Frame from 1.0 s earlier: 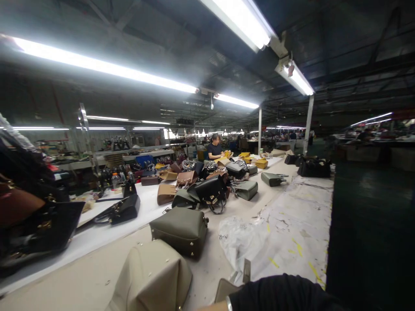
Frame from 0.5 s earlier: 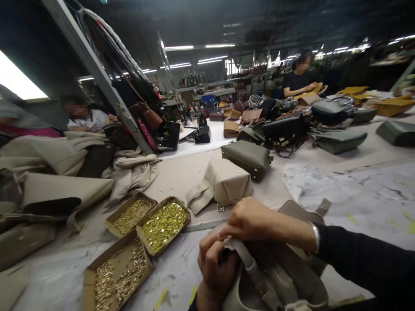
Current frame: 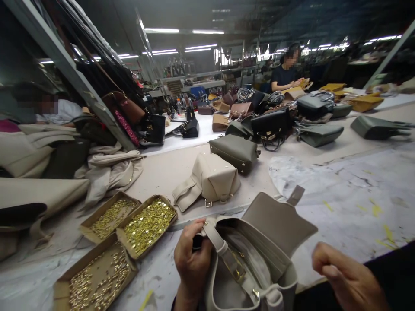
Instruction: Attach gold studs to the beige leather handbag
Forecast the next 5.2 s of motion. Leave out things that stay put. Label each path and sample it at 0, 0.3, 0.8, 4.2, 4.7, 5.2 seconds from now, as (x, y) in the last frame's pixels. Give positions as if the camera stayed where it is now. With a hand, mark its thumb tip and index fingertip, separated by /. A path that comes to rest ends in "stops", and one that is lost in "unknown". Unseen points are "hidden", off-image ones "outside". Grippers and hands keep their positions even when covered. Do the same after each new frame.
beige leather handbag with flap: (250, 263) (246, 277) (230, 248) hidden hidden hidden
left hand: (205, 232)/(204, 226) (199, 228)/(197, 221) (185, 240)/(182, 219) (134, 212)/(132, 212) unknown
right hand: (318, 266)/(314, 273) (278, 230)/(275, 242) (243, 188)/(232, 189) unknown

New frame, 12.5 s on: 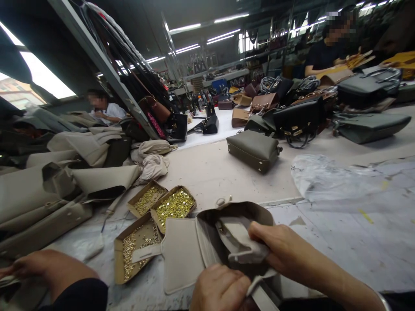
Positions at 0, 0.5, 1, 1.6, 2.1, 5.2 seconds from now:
beige leather handbag with flap: (230, 251) (236, 254) (244, 254) (235, 252) (235, 249) hidden
right hand: (268, 248)/(259, 247) (243, 247)/(240, 243) (228, 254)/(231, 244) (255, 268)/(251, 266) (248, 264)/(246, 263) (171, 167)/(183, 169)

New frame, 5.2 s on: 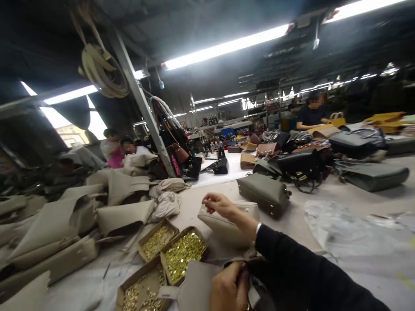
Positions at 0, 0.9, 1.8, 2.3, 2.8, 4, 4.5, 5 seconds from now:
beige leather handbag with flap: hidden (267, 310) (268, 310) outside outside outside outside outside
right hand: (198, 202)/(205, 205) (263, 263)/(264, 276) (267, 267)/(268, 275) (269, 269)/(269, 275) (270, 268)/(269, 275) (277, 271)/(273, 276) (275, 262)/(274, 271) (276, 252)/(272, 257)

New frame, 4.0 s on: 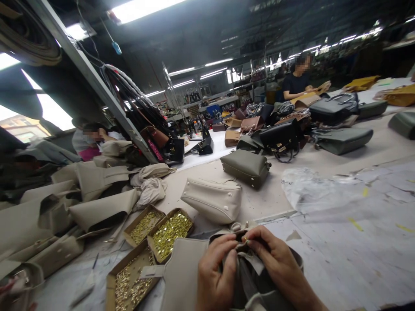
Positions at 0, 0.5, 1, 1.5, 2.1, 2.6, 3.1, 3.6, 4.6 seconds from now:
beige leather handbag with flap: (248, 278) (251, 277) (255, 275) (257, 279) (256, 277) (249, 284) (241, 284) (238, 282) (240, 276)
left hand: (231, 254)/(239, 246) (216, 258)/(218, 251) (226, 234)/(236, 225) (230, 228)/(237, 222) (236, 225)/(239, 218) (231, 228)/(237, 228) (231, 230)/(236, 230) (231, 230)/(235, 227) (231, 232)/(234, 226)
right hand: (249, 241)/(246, 245) (248, 233)/(248, 240) (248, 225)/(246, 228) (257, 226)/(253, 228) (247, 235)/(246, 234) (244, 246)/(237, 250) (244, 243)/(236, 242) (242, 240)/(235, 238) (239, 234)/(234, 236)

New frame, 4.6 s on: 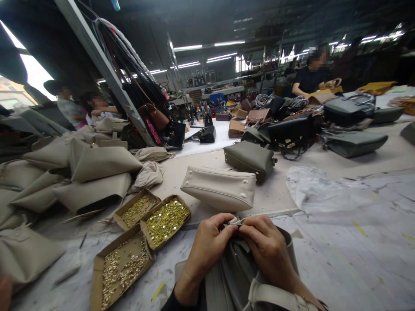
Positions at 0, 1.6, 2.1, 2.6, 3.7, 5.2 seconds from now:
beige leather handbag with flap: (243, 275) hidden hidden (257, 245) (250, 267) (251, 275)

